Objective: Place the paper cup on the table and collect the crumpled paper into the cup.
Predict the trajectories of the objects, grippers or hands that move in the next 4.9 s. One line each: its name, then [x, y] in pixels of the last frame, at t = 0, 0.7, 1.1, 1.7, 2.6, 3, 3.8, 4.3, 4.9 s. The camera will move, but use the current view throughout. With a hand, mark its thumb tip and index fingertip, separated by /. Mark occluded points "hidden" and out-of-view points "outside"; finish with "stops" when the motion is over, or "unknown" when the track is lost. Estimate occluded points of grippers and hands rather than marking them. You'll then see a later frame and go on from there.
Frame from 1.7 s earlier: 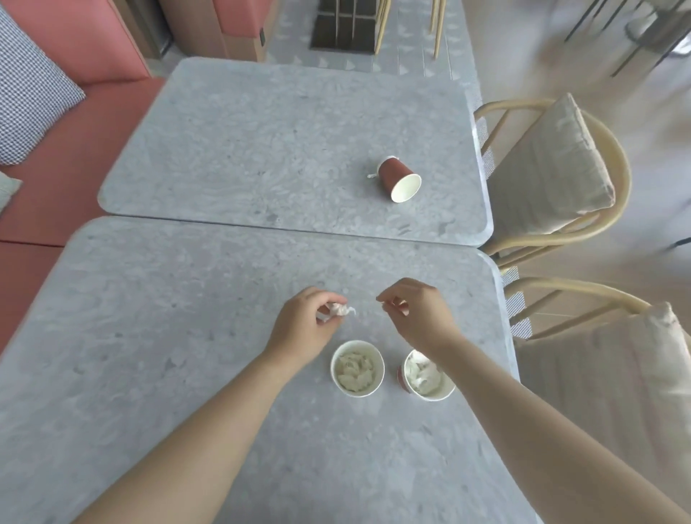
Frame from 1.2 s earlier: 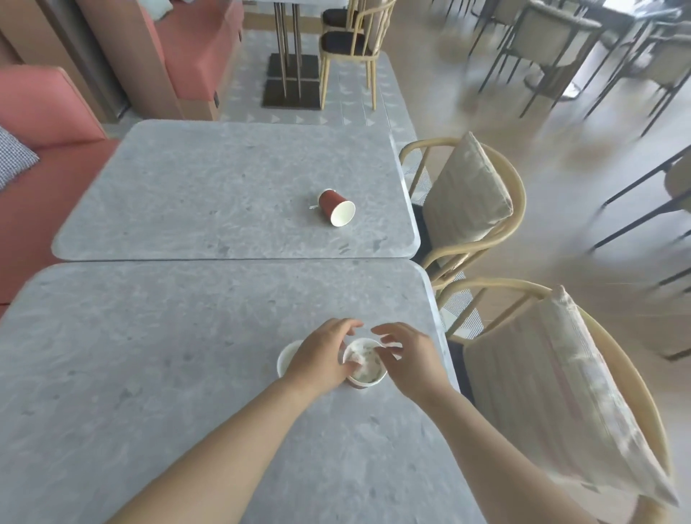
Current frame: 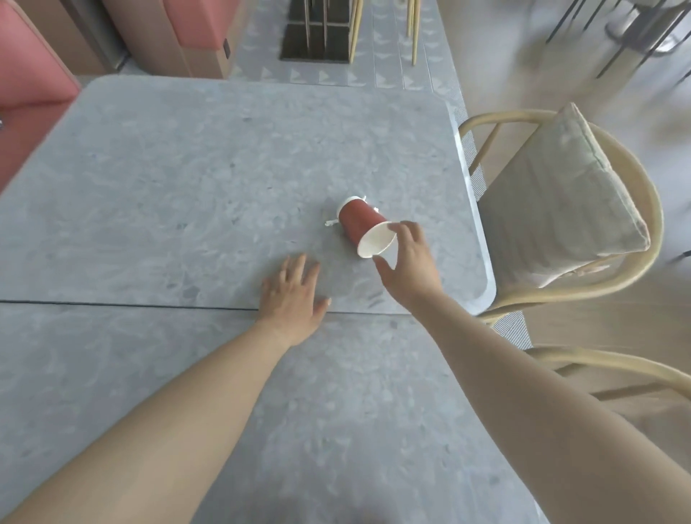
red paper cup: [365, 227] [353, 207] [353, 260] [358, 264] stops
small crumpled white paper scrap: [330, 223] [330, 223] [330, 223] [330, 223] [335, 221] [325, 218] outside hidden hidden
twisted white paper scrap: [370, 204] [370, 204] [370, 204] [370, 204] [381, 226] [420, 252] outside hidden hidden
left hand: [328, 296]/[314, 260] [324, 293]/[314, 258] [296, 295]/[286, 263] [333, 233]/[336, 206] [342, 225]/[344, 222] [339, 224]/[344, 222] outside outside [340, 312]/[352, 268]
right hand: [379, 257]/[391, 226] [371, 218]/[372, 216] [363, 270]/[361, 262] [368, 219]/[367, 202] [371, 223]/[367, 223] [396, 243]/[390, 239] outside outside [384, 324]/[376, 298]

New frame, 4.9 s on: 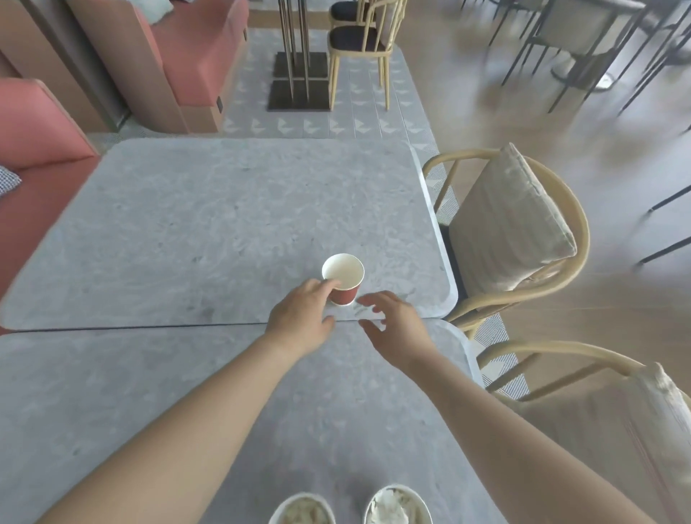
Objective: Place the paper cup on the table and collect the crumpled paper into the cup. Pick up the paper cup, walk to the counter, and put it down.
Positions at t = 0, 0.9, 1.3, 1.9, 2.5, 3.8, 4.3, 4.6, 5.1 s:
red paper cup: [343, 278] [440, 431] [461, 516] outside outside hidden hidden hidden hidden
stack of red paper cups filled with crumpled paper: [396, 508] [396, 508] [401, 504] [417, 493] [428, 511] [409, 518] [401, 487] [395, 486] outside
stack of red paper cups: [302, 511] [302, 511] [302, 511] [302, 511] [302, 511] outside [347, 492] [344, 502] outside
left hand: [330, 314]/[337, 280] [385, 478]/[391, 426] outside/[413, 503] outside/[441, 502] outside/[448, 493] outside outside outside outside
right hand: [364, 321]/[357, 301] [447, 476]/[455, 470] outside outside outside outside outside outside outside

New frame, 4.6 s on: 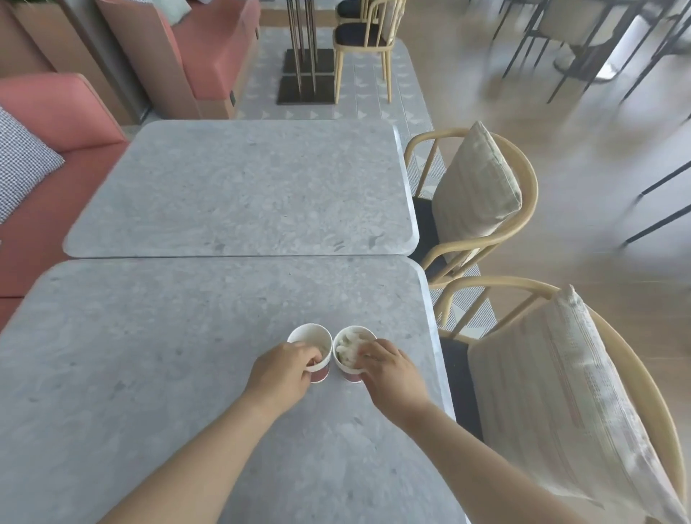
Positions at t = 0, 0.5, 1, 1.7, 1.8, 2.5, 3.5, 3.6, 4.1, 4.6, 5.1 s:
stack of red paper cups filled with crumpled paper: [352, 352] [378, 374] outside hidden hidden hidden hidden hidden hidden hidden hidden
stack of red paper cups: [312, 350] [328, 388] outside hidden hidden hidden hidden hidden hidden hidden hidden
left hand: [303, 367]/[315, 364] [327, 383]/[345, 367] outside unknown
right hand: [362, 378]/[355, 369] [387, 392]/[373, 379] outside unknown

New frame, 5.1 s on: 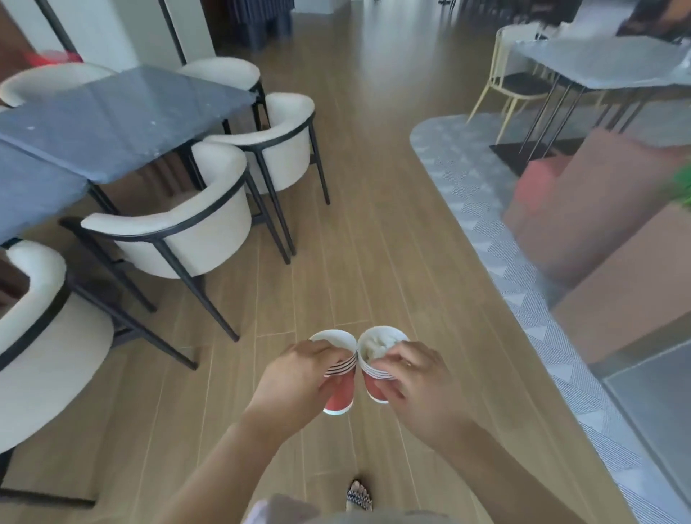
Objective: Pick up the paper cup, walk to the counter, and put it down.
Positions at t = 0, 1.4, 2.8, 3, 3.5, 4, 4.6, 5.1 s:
stack of red paper cups filled with crumpled paper: [380, 361] [366, 68] [329, 10] [319, 5] outside outside outside outside
stack of red paper cups: [336, 370] [352, 69] [320, 9] [311, 4] outside outside outside outside
left hand: [334, 376]/[354, 357] [354, 70]/[358, 68] [319, 10]/[323, 7] [310, 5]/[313, 3] outside outside outside outside
right hand: [381, 385]/[373, 374] [369, 76]/[366, 62] [331, 12]/[329, 9] [321, 7]/[319, 4] outside outside outside outside

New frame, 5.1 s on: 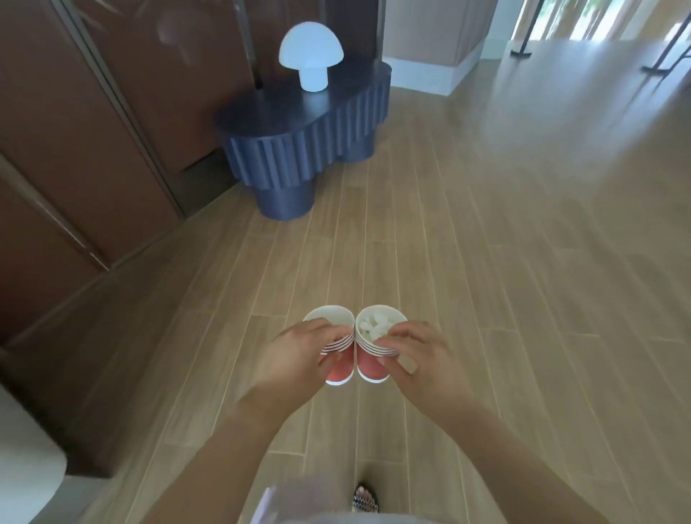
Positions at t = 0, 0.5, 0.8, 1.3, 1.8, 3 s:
stack of red paper cups filled with crumpled paper: [377, 341] [339, 174] [343, 124] [345, 76] [317, 52] [271, 69]
stack of red paper cups: [334, 342] [314, 176] [323, 125] [329, 75] [304, 52] [262, 73]
left hand: [331, 358]/[353, 336] [313, 182]/[323, 172] [320, 126]/[328, 121] [329, 77]/[333, 72] [304, 55]/[307, 52] [266, 72]/[263, 74]
right hand: [386, 354]/[378, 341] [344, 182]/[338, 171] [349, 131]/[343, 121] [349, 81]/[346, 74] [321, 57]/[318, 52] [275, 70]/[276, 70]

